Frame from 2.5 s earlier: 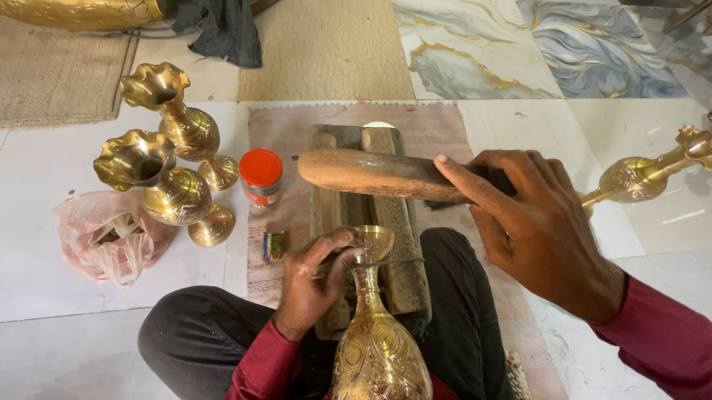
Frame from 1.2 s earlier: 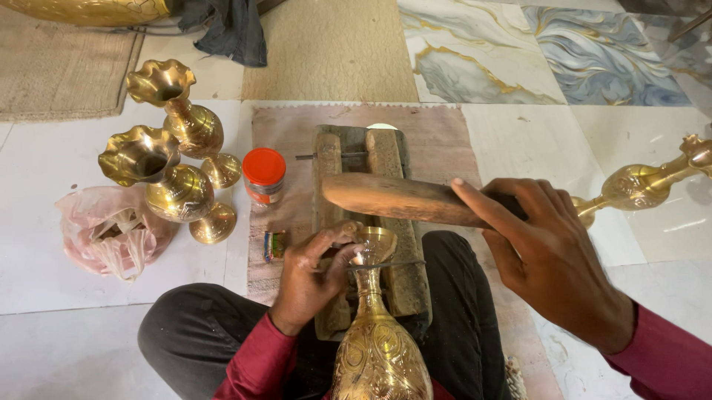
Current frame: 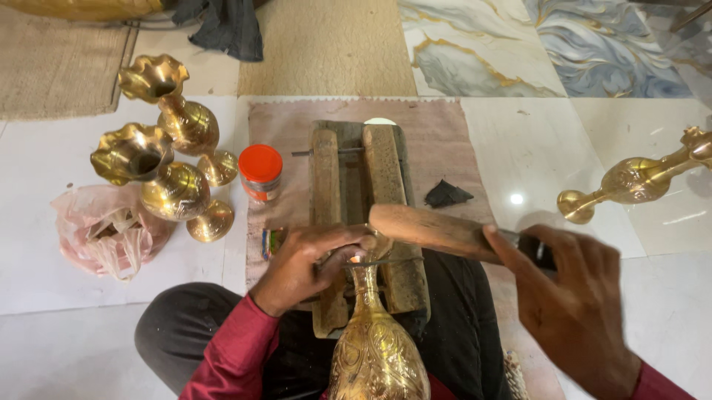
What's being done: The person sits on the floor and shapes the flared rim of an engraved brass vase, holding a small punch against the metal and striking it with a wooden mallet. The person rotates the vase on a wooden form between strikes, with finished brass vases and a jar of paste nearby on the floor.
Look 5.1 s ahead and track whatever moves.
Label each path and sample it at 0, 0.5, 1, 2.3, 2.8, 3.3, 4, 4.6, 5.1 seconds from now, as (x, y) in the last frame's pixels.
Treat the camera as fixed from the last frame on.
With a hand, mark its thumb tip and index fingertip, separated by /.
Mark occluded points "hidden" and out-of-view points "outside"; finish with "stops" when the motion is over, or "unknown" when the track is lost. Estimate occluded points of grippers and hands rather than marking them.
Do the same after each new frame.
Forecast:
wooden mallet: (456, 237) (443, 312) (416, 308) (475, 231) (470, 227) (504, 200) (444, 186) (431, 181) (438, 187)
small metal punch: (365, 243) (275, 323) (270, 277) (395, 229) (389, 220) (382, 218) (375, 210) (368, 205) (374, 206)
engraved brass vase: (374, 337) (369, 332) (372, 318) (371, 329) stops
left hand: (352, 258)/(365, 239) (297, 320)/(267, 311) (301, 284)/(261, 269) (383, 245)/(405, 218) (381, 239)/(398, 202) (372, 240)/(387, 205) (368, 235)/(375, 199) (365, 230)/(364, 197) (369, 232)/(371, 197)
right hand: (521, 266)/(496, 233) (430, 366)/(415, 332) (412, 353)/(394, 348) (504, 269)/(514, 222) (511, 266)/(502, 224) (500, 250)/(521, 196) (495, 220)/(477, 172) (482, 210)/(467, 155) (484, 219)/(467, 168)

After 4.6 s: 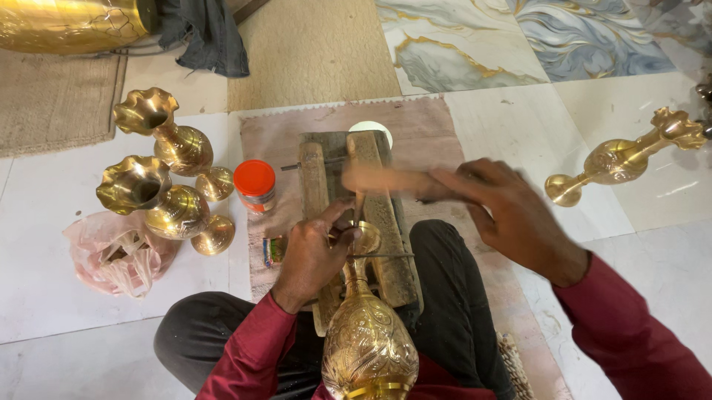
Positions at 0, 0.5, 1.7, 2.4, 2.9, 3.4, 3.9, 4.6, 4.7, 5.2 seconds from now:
wooden mallet: (414, 182) (421, 187) (426, 174) (470, 172) (478, 203) (458, 192) (427, 194) (430, 273) (419, 284) (443, 252)
small metal punch: (358, 209) (364, 209) (358, 217) (369, 218) (377, 222) (357, 222) (356, 219) (274, 237) (274, 239) (345, 217)
left hand: (357, 232)/(354, 202) (361, 234)/(360, 201) (359, 236)/(355, 207) (363, 237)/(369, 206) (369, 240)/(386, 212) (351, 240)/(359, 208) (352, 241)/(356, 209) (297, 247)/(277, 228) (297, 252)/(277, 231) (355, 238)/(359, 215)
right hand: (464, 205)/(444, 156) (466, 214)/(445, 169) (468, 207)/(448, 166) (477, 216)/(478, 171) (496, 235)/(502, 194) (478, 224)/(480, 180) (481, 216)/(460, 181) (419, 306)/(415, 291) (409, 313)/(404, 301) (443, 294)/(451, 251)

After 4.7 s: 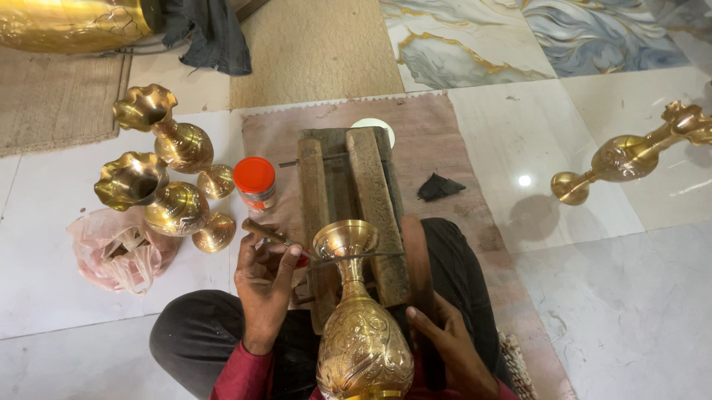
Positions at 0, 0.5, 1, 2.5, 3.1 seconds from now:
wooden mallet: (421, 283) (444, 251) (487, 225) (454, 220) (495, 205)
small metal punch: (274, 237) (345, 215) (383, 226) (376, 222) (370, 219)
left hand: (297, 250)/(276, 228) (354, 235)/(359, 212) (374, 240)/(394, 212) (365, 239)/(389, 211) (364, 237)/(380, 208)
right hand: (410, 312)/(405, 300) (444, 293)/(453, 250) (493, 260)/(506, 224) (493, 253)/(487, 215) (489, 246)/(504, 204)

